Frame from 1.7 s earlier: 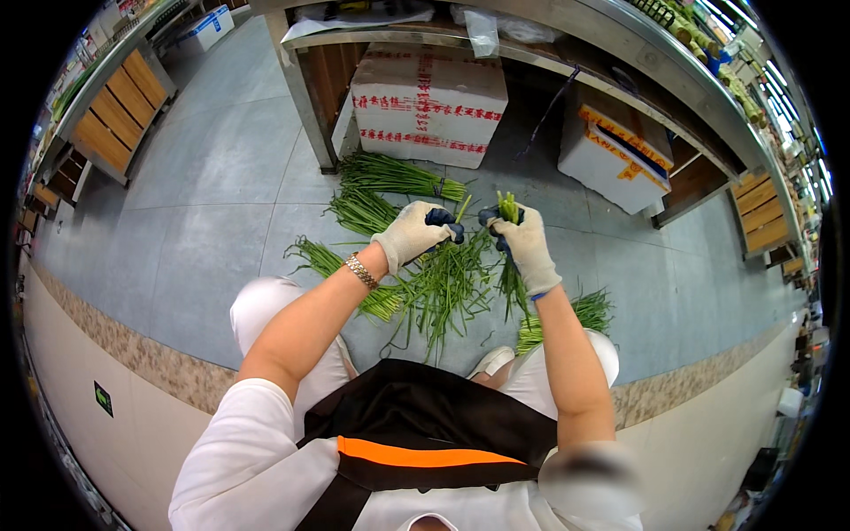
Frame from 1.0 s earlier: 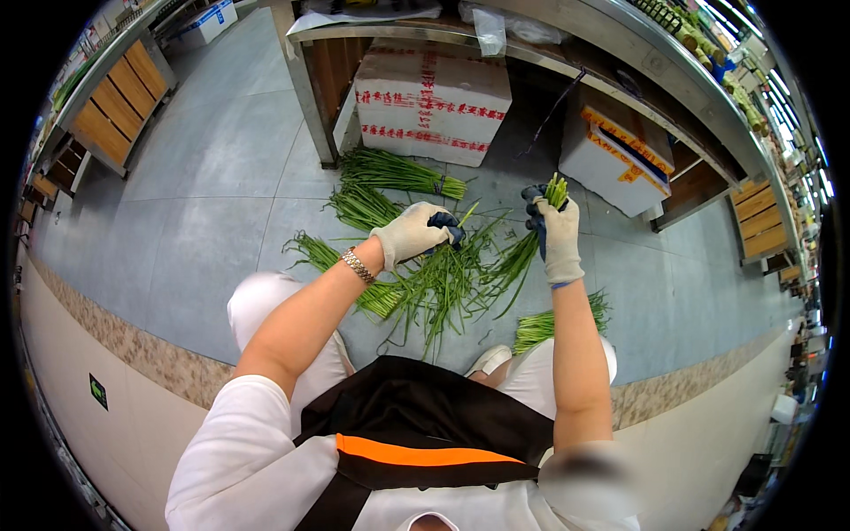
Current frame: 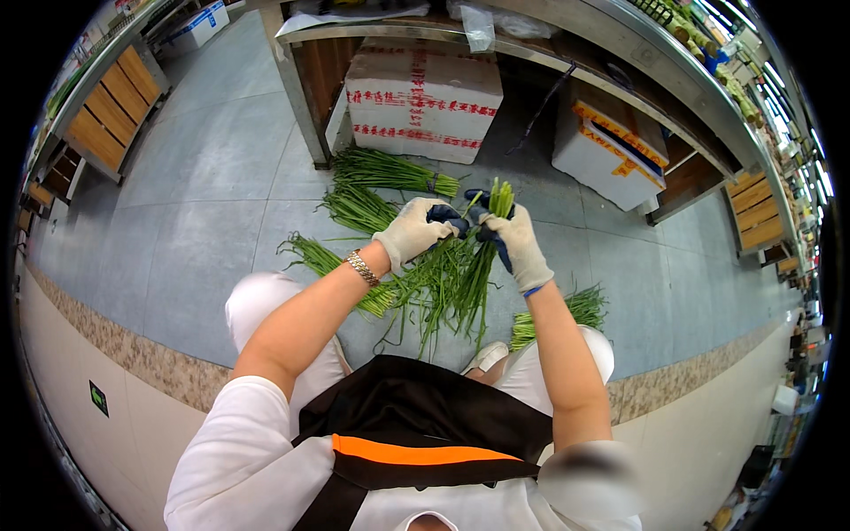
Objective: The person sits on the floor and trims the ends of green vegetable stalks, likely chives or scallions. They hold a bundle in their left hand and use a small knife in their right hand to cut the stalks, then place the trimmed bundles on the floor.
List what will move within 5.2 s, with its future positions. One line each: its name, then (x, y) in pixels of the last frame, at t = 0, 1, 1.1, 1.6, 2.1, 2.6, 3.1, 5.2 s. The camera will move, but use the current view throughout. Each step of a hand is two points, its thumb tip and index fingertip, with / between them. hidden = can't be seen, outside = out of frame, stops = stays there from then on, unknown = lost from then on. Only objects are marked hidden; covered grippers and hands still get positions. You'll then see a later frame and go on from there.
bunch of green chives: (483, 252) (556, 229) (569, 234) (574, 232) (510, 274) (546, 254) (543, 245) (523, 253)
left hand: (450, 231)/(453, 226) (444, 320)/(445, 311) (449, 333)/(451, 325) (458, 333)/(462, 327) (450, 240)/(454, 229) (416, 293)/(413, 284) (433, 265)/(426, 267) (421, 258)/(415, 261)
right hand: (483, 217)/(475, 205) (606, 194)/(591, 183) (612, 202)/(596, 192) (604, 202)/(593, 196) (510, 231)/(502, 229) (552, 216)/(545, 215) (543, 221)/(540, 222) (559, 200)/(552, 197)

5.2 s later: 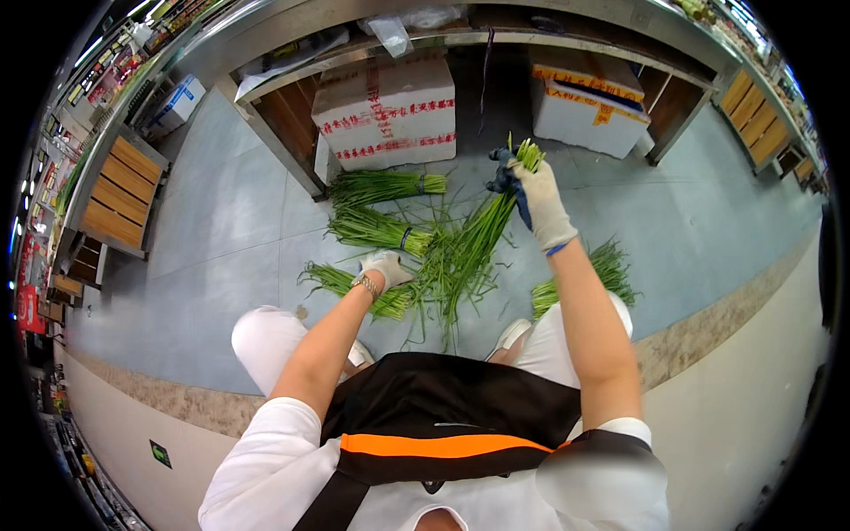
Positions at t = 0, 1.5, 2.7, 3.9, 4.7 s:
bunch of green chives: (491, 219) (459, 220) (393, 190) (400, 207) (418, 217)
left hand: (417, 253)/(415, 259) (420, 260)/(423, 234) (413, 253)/(421, 237) (398, 252)/(423, 260) (413, 263)/(435, 271)
right hand: (510, 159)/(503, 158) (444, 237)/(432, 222) (427, 323)/(423, 309) (463, 200)/(459, 196) (464, 202)/(460, 199)

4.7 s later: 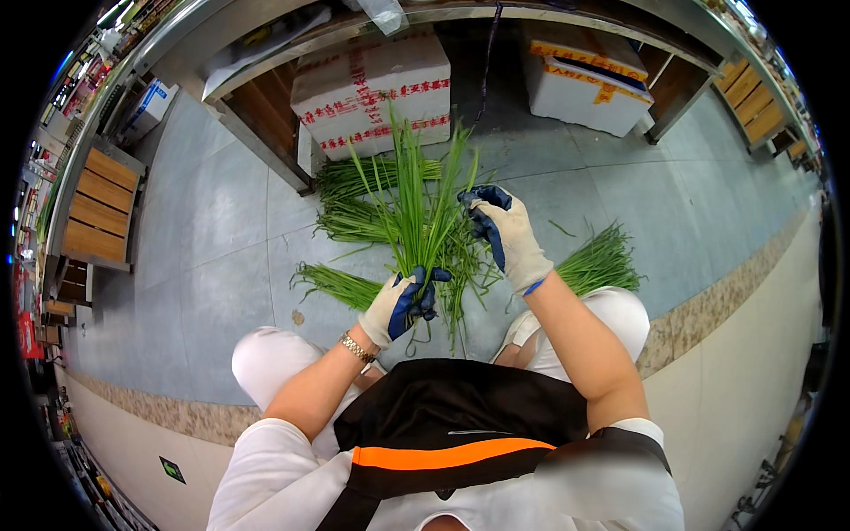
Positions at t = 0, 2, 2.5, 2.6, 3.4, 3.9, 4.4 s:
bunch of green chives: (422, 219) (441, 211) (434, 207) (431, 200) (451, 201) (432, 207) (408, 211)
left hand: (421, 273)/(444, 277) (432, 294)/(450, 289) (415, 280)/(408, 259) (411, 275)/(400, 254) (441, 290)/(438, 273) (433, 282)/(444, 284) (417, 258)/(447, 263)
right hand: (476, 201)/(470, 198) (544, 167)/(540, 162) (510, 204)/(518, 181) (503, 207)/(512, 189) (445, 247)/(435, 237) (442, 246)/(430, 233) (487, 194)/(486, 179)

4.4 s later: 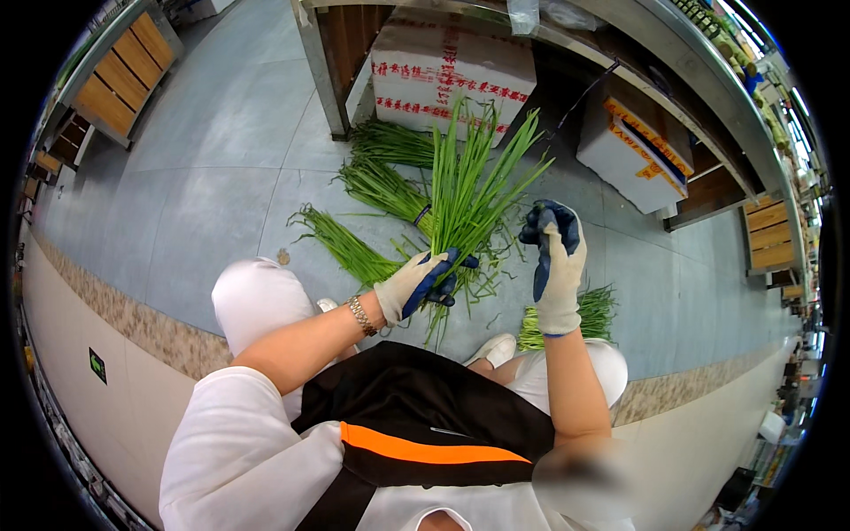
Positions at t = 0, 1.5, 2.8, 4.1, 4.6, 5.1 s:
bunch of green chives: (462, 202) (463, 203) (469, 210) (455, 209) (448, 202) (444, 200)
left hand: (454, 250)/(475, 265) (447, 258)/(451, 272) (452, 268)/(454, 278) (441, 257)/(445, 271) (434, 256)/(438, 262) (434, 257)/(438, 257)
right hand: (548, 221)/(550, 207) (490, 228)/(490, 225) (510, 211)/(510, 210) (528, 214)/(524, 214) (533, 222)/(526, 222) (529, 228)/(521, 229)

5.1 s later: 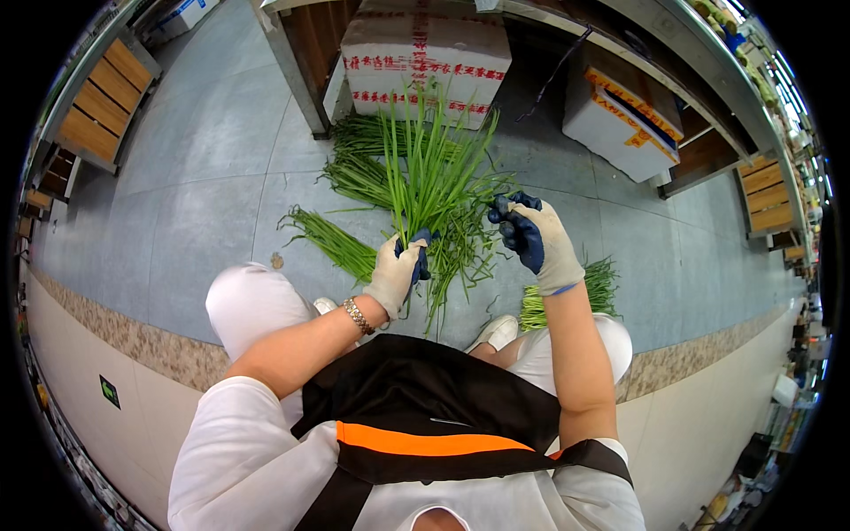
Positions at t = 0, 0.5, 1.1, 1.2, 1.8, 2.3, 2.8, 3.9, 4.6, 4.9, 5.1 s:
left hand: (421, 244)/(425, 243) (423, 239)/(429, 241) (412, 223)/(430, 231) (411, 222)/(430, 230) (408, 220)/(436, 230) (389, 238)/(396, 248) (400, 249)/(405, 258) (399, 240)/(421, 247) (399, 248)/(407, 251) (400, 252)/(406, 252) (401, 255)/(406, 255)
right hand: (513, 204)/(505, 206) (489, 231)/(483, 233) (511, 213)/(496, 203) (522, 205)/(506, 198) (545, 202)/(537, 196) (543, 199)/(545, 183) (535, 199)/(528, 188) (513, 219)/(513, 197) (535, 198)/(530, 190) (539, 191)/(528, 188) (528, 195)/(522, 190)

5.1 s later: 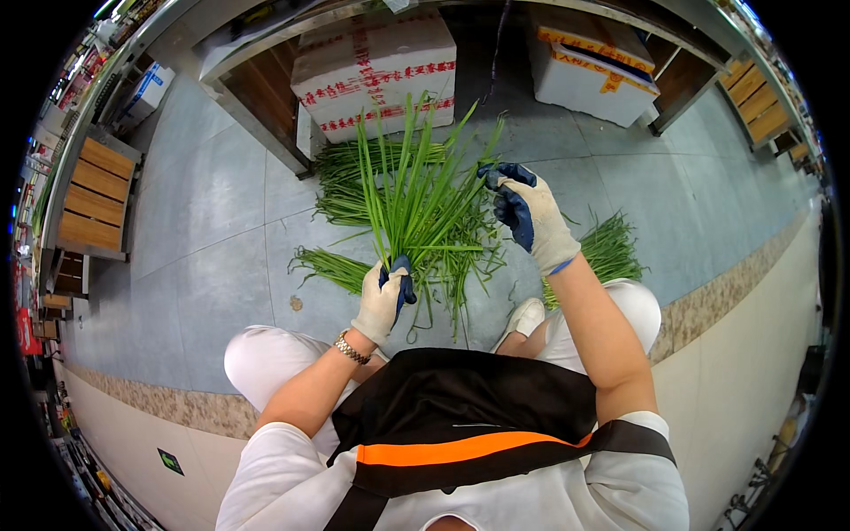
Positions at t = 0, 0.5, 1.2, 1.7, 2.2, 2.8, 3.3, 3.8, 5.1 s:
bunch of green chives: (409, 208) (412, 210) (422, 216) (417, 210) (426, 212) (435, 217) (439, 217) (460, 233) (465, 239)
left hand: (400, 271)/(405, 269) (407, 271)/(412, 271) (402, 278)/(410, 271) (394, 274)/(400, 282) (397, 276)/(406, 279) (409, 278)/(413, 284) (411, 285)/(419, 277) (426, 296)/(428, 283) (431, 300)/(429, 278)
right hand: (503, 177)/(496, 174) (501, 178)/(496, 173) (546, 156)/(552, 152) (528, 159)/(515, 160) (538, 148)/(534, 140) (533, 157)/(523, 157) (587, 139)/(582, 131) (559, 146)/(550, 150) (549, 153)/(542, 150)

